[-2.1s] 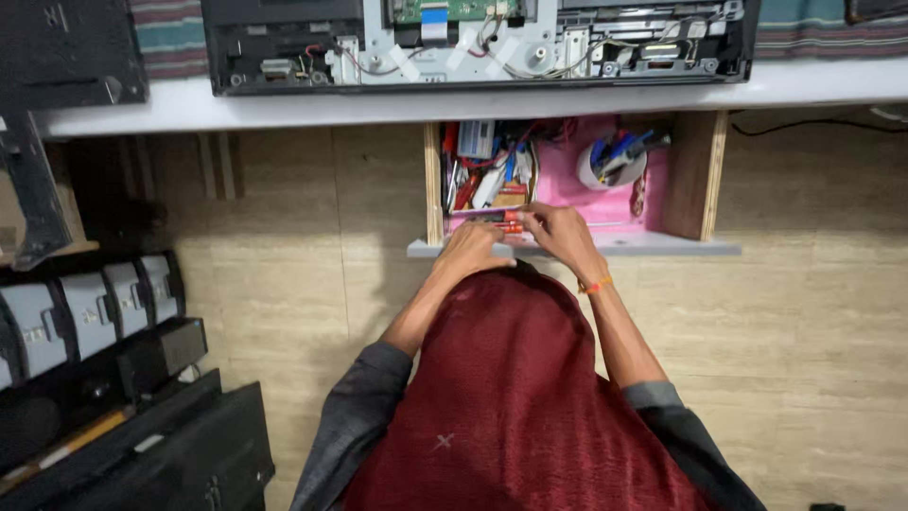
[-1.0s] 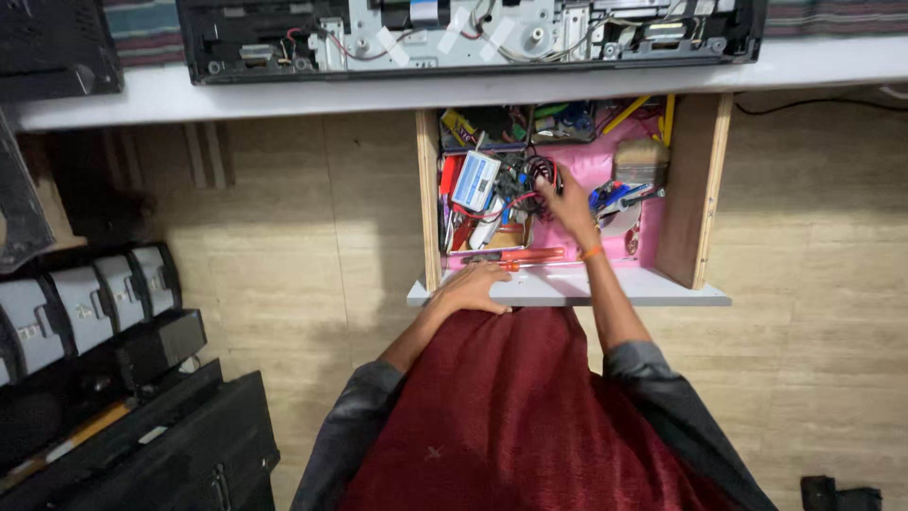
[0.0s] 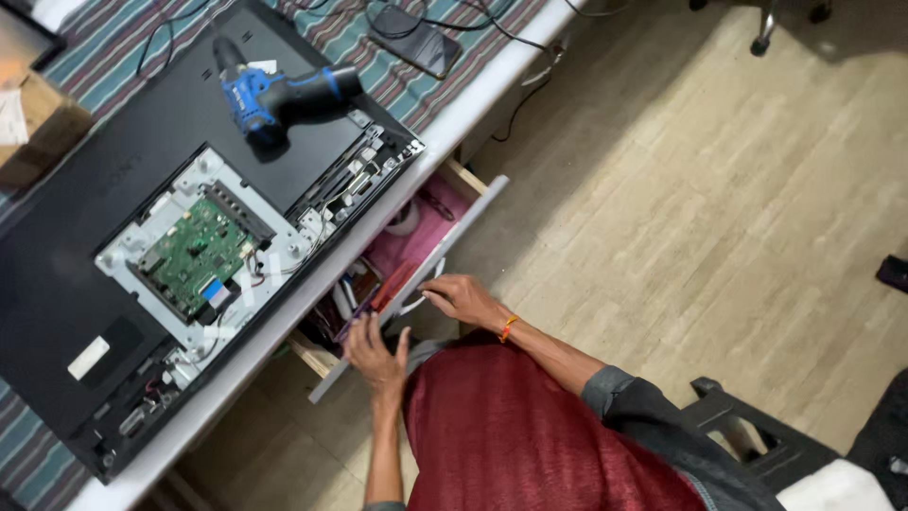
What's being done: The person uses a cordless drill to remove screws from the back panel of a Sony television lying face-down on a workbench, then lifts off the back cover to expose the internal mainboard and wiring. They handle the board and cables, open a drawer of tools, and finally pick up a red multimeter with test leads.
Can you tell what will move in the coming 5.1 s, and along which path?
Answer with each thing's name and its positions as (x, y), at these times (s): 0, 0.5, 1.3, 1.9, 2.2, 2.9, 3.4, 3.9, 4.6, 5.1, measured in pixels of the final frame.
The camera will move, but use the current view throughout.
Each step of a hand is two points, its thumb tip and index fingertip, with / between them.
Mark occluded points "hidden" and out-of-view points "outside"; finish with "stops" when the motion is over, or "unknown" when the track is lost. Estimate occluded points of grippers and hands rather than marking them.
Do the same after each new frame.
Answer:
pink-lined wooden tool drawer: (397, 273) (376, 248) (376, 248) (376, 248) (376, 248) hidden hidden hidden hidden hidden
black power cable: (159, 45) (159, 45) hidden hidden hidden hidden (253, 1) (212, 5) (267, 167) (263, 170)
left hand: (408, 329)/(377, 314) (434, 323)/(430, 323) (399, 291)/(445, 279) (367, 314)/(393, 304) (341, 297)/(364, 292) (369, 245)/(391, 242) (361, 274)/(380, 264) (313, 270)/(321, 261) (173, 335)/(150, 332) (175, 358)/(140, 358)
right hand: (429, 295)/(424, 287) (444, 293)/(440, 282) (438, 326)/(442, 316) (408, 315)/(401, 302) (437, 215)/(434, 210) (394, 51)/(392, 46) (250, 10)/outside (303, 12)/(302, 7) (320, 207)/(316, 194) (316, 211)/(312, 201)

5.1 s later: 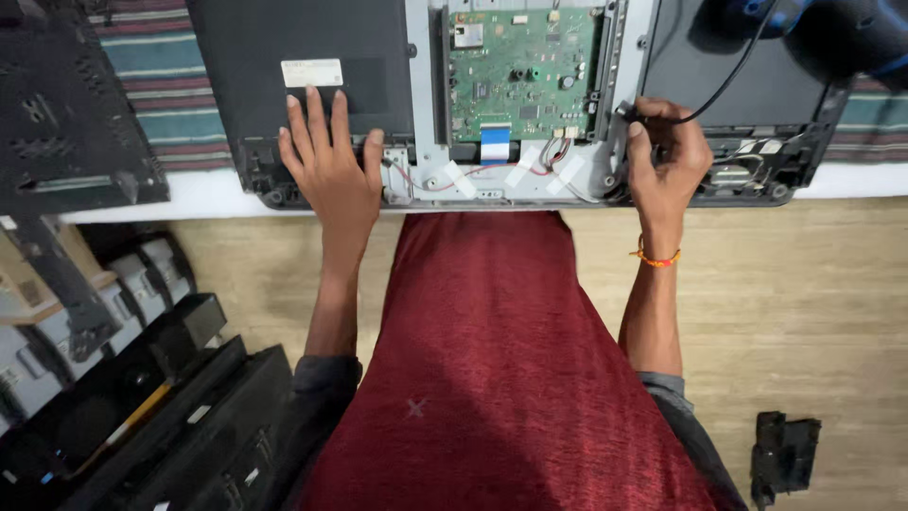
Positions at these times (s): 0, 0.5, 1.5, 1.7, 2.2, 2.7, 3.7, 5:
black power cable: (714, 97) (710, 93) (697, 98) (694, 96) (694, 93) (694, 95) (699, 90) (677, 66)
left hand: (377, 128)/(343, 93) (356, 120)/(329, 96) (365, 120)/(330, 95) stops
right hand: (639, 122)/(649, 108) (638, 116)/(643, 107) (635, 114)/(643, 109) (635, 115)/(642, 110) (637, 115)/(645, 107) (636, 113)/(644, 109) (636, 117)/(642, 107) (624, 101)/(624, 85)

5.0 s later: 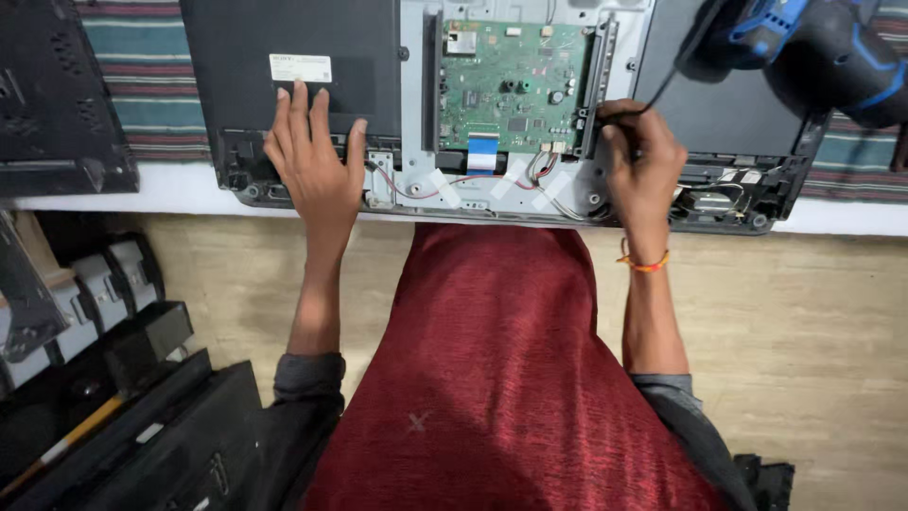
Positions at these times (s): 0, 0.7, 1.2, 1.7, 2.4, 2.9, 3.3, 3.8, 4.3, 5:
black power cable: (664, 85) (667, 96) (663, 96) (663, 100) (660, 116) (693, 96) (722, 77) stops
left hand: (359, 125)/(323, 95) (358, 126)/(321, 95) (357, 125)/(320, 94) (356, 123)/(319, 92) (354, 120)/(318, 89) (462, 194)/(449, 140) (546, 179)/(547, 148) (547, 168)/(547, 132) (550, 169)/(555, 136) (547, 164)/(558, 130)
right hand: (611, 127)/(611, 111) (609, 143)/(623, 111) (611, 139)/(621, 111) (611, 137)/(621, 109) (609, 134)/(620, 108) (580, 138)/(609, 110) (584, 136)/(611, 124) (581, 121)/(612, 109) stops

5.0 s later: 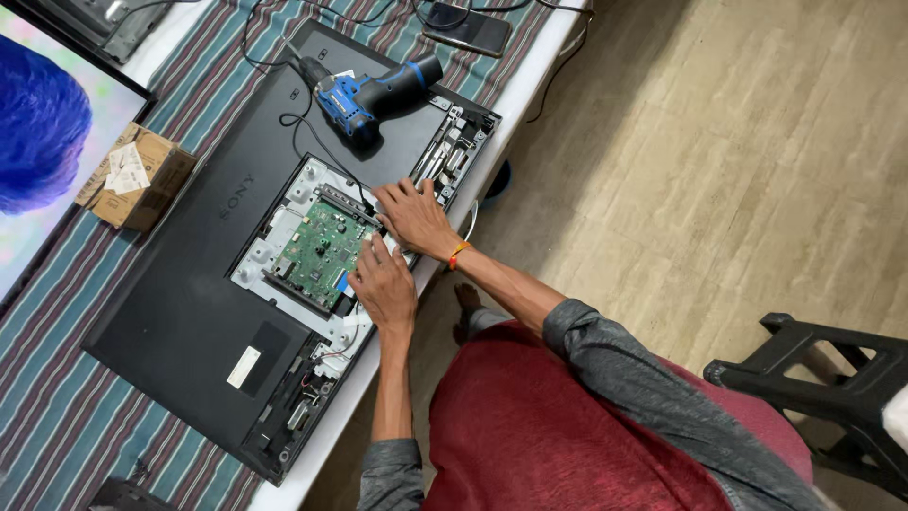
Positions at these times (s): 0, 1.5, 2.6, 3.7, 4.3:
left hand: (396, 250)/(375, 235) (399, 245)/(375, 237) (312, 290)/(297, 284) stops
right hand: (380, 218)/(379, 195) (383, 209)/(377, 189) (389, 205)/(384, 201) (443, 118)/(443, 93) (430, 81)/(421, 36)

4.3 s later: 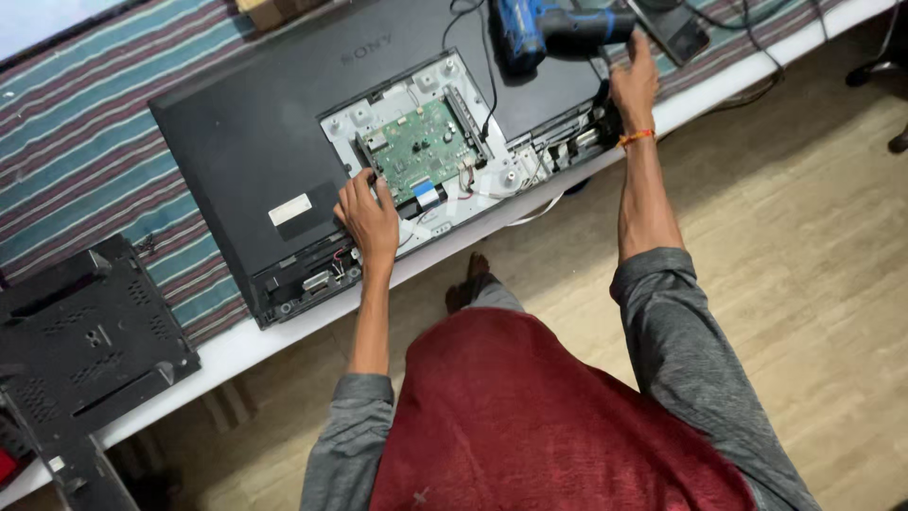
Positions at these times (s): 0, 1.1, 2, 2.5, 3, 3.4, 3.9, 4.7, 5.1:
left hand: (382, 182)/(371, 172) (377, 179)/(374, 171) (376, 178)/(373, 170) (375, 178)/(372, 169) (375, 178)/(373, 171) (375, 178)/(373, 170) (358, 196)/(362, 182) (370, 196)/(381, 193) (371, 193)/(381, 188)
right hand: (608, 52)/(630, 2) (568, 72)/(593, 38) stops

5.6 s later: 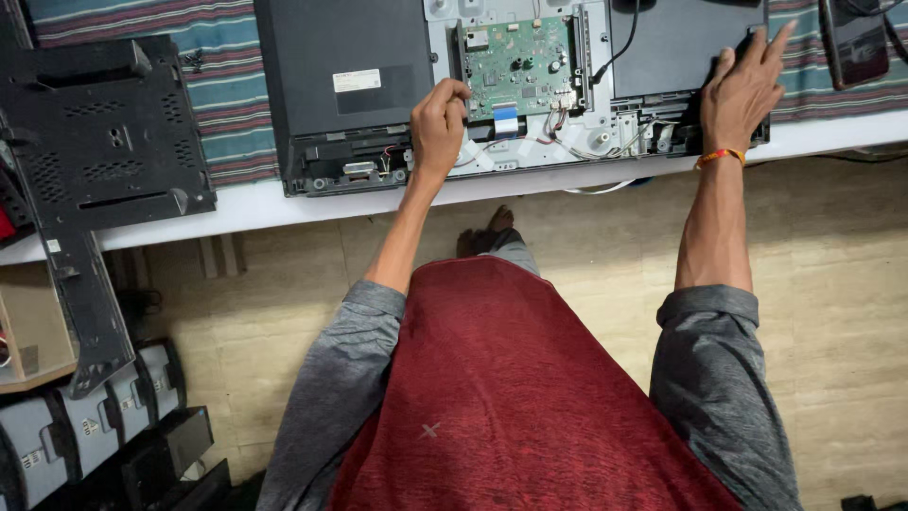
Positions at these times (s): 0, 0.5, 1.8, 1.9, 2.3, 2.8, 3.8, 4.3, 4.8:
left hand: (451, 100)/(463, 96) (453, 98)/(467, 96) (439, 89)/(443, 74) (444, 90)/(447, 77) (445, 91)/(445, 72) (446, 89)/(445, 70) (447, 84)/(448, 67) stops
right hand: (731, 41)/(766, 9) (727, 47)/(765, 13) (720, 41)/(765, 14) (718, 41)/(766, 13) (717, 43)/(766, 14) (710, 45)/(765, 14) (710, 47)/(776, 8) (712, 51)/(770, 10) (719, 47)/(768, 6)

